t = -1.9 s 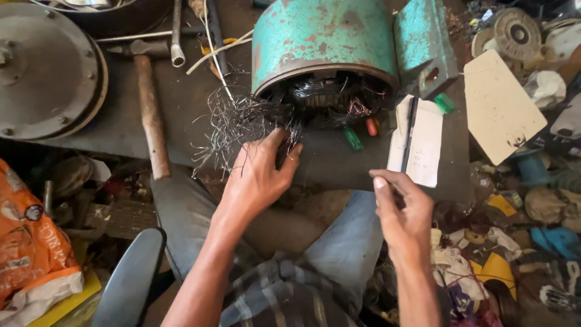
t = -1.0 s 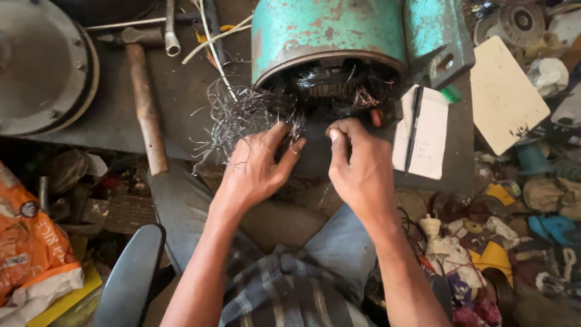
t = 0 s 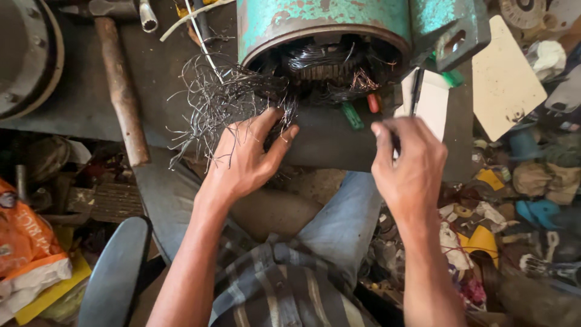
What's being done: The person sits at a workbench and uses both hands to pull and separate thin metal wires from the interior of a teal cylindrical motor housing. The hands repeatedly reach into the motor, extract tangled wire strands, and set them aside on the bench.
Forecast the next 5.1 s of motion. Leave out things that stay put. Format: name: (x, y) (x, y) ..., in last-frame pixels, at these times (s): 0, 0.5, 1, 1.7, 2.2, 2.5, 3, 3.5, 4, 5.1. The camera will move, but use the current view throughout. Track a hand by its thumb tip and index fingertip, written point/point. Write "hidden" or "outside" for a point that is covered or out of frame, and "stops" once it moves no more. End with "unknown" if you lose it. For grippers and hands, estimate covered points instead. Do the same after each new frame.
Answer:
left hand: (294, 132)/(278, 116) (294, 132)/(276, 120) (292, 130)/(275, 127) (293, 132)/(275, 130) (292, 130)/(273, 112) (289, 130)/(273, 114) (284, 124)/(275, 124) (288, 127)/(279, 135) (287, 129)/(280, 140) (288, 129)/(280, 124)
right hand: (377, 125)/(382, 126) (368, 150)/(364, 139) (317, 119)/(307, 123) (313, 124)/(301, 123) (327, 120)/(318, 118) (333, 119)/(323, 121) (360, 124)/(358, 122) (406, 168)/(418, 163) (304, 109)/(296, 123) (328, 120)/(316, 125)

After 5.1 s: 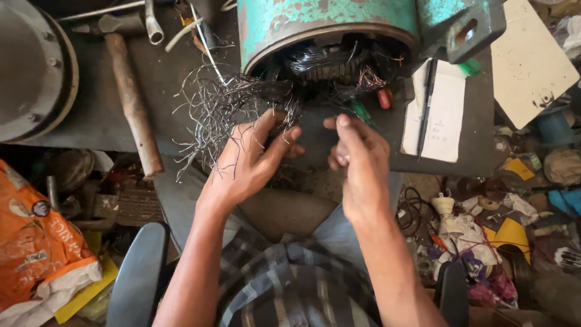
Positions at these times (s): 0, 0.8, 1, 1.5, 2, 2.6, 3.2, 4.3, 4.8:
separated thin wire strands: hidden hidden hidden hidden hidden hidden (353, 128) (367, 118) (367, 118)
left hand: (297, 132)/(289, 126) (297, 130)/(290, 125) (297, 131)/(290, 124) (297, 132)/(291, 124) (293, 134)/(282, 114) (290, 132)/(278, 118) (284, 130)/(272, 143) (291, 132)/(282, 137) (294, 131)/(285, 135)
right hand: (339, 120)/(326, 125) (330, 115)/(322, 115) (329, 110)/(321, 116) (328, 118)/(317, 120) (324, 114)/(317, 122) (349, 117)/(337, 133) (342, 155)/(354, 135) (311, 117)/(301, 117) (312, 114)/(304, 121)

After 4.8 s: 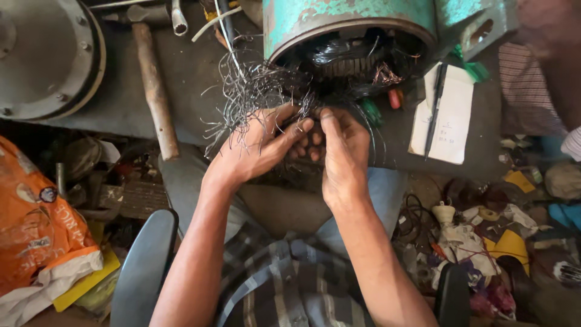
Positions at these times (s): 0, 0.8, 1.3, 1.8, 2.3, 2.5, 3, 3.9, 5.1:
separated thin wire strands: (370, 123) (370, 123) (370, 123) (370, 123) (370, 123) (370, 123) (370, 123) (370, 123) (375, 112)
left hand: (308, 126)/(298, 131) (300, 134)/(301, 112) (299, 140)/(301, 120) (305, 125)/(293, 107) (313, 127)/(307, 127) (318, 131)/(306, 128) (308, 122)/(299, 116) (304, 122)/(297, 121) (302, 120)/(300, 114)
right hand: (325, 112)/(316, 119) (337, 108)/(330, 110) (335, 110)/(336, 116) (345, 122)/(338, 121) (329, 107)/(318, 108) (328, 105)/(321, 108) (350, 107)/(343, 109) (363, 103)/(356, 103) (355, 128)/(347, 137)

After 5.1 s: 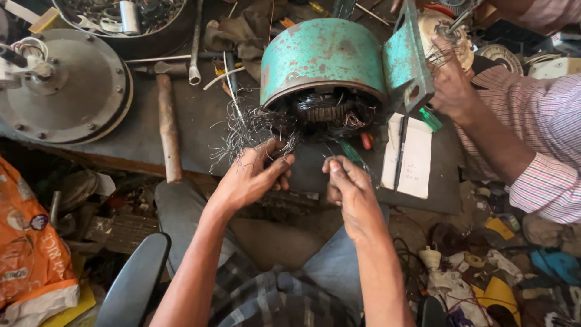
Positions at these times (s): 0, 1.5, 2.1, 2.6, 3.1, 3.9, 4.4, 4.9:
tangled bundle of thin dark wires: (254, 133) (258, 135) (257, 139) (257, 140) (257, 137) (252, 131) (254, 140) (263, 144)
left hand: (292, 157)/(291, 153) (293, 160)/(288, 161) (292, 162)/(286, 167) (293, 161)/(286, 170) (290, 162)/(288, 165) (289, 159)/(282, 168) (286, 157)/(282, 170) (288, 159)/(280, 172)
right hand: (335, 167)/(329, 174) (331, 154)/(328, 156) (345, 177)/(338, 175) (305, 166)/(306, 157) (314, 162)/(305, 164) (354, 166)/(341, 164) (379, 193)/(382, 185) (317, 142)/(313, 138)

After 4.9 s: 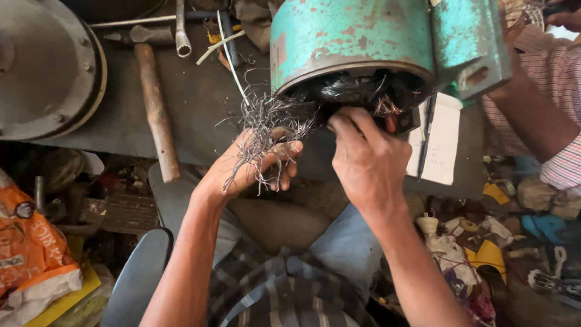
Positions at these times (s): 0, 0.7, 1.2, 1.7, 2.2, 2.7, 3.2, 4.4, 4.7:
tangled bundle of thin dark wires: (270, 125) (265, 120) (263, 119) (264, 118) (262, 116) (255, 112) (254, 111) (270, 201) (261, 181)
separated thin wire strands: hidden hidden hidden hidden hidden hidden (351, 169) (341, 200) (338, 207)
left hand: (301, 145)/(290, 158) (296, 140)/(294, 156) (300, 144)/(293, 161) (299, 145)/(296, 156) (304, 146)/(300, 154) (300, 147)/(314, 124) (290, 147)/(305, 127) (311, 214)/(312, 227) (303, 201)/(309, 186)
right hand: (337, 124)/(333, 119) (332, 139)/(331, 136) (329, 148)/(334, 145) (327, 154)/(326, 142) (321, 157)/(312, 141) (328, 161)/(326, 152) (352, 169)/(346, 166) (356, 247)/(353, 241) (348, 234)/(339, 223)

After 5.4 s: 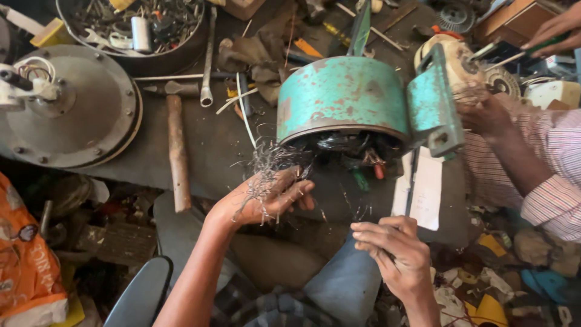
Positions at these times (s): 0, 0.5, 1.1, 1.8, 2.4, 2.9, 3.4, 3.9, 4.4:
tangled bundle of thin dark wires: (272, 167) (280, 165) (282, 155) (283, 161) (282, 163) (278, 161) (278, 157) (273, 157) (273, 157)
separated thin wire strands: (352, 205) (355, 197) (359, 186) (373, 185) hidden hidden hidden hidden hidden
left hand: (312, 185)/(305, 198) (323, 188)/(325, 177) (317, 179)/(301, 189) (319, 180)/(300, 189) (319, 178)/(305, 190) (315, 183)/(297, 197) (320, 180)/(301, 198) (319, 182)/(300, 198) (316, 182)/(304, 191)
right hand: (366, 246)/(357, 233) (329, 202)/(338, 190) (362, 207)/(367, 204) (404, 187)/(408, 184) (338, 168)/(335, 160) (336, 171)/(339, 166) (345, 177)/(347, 180) (334, 185)/(332, 179) (351, 187)/(351, 183)

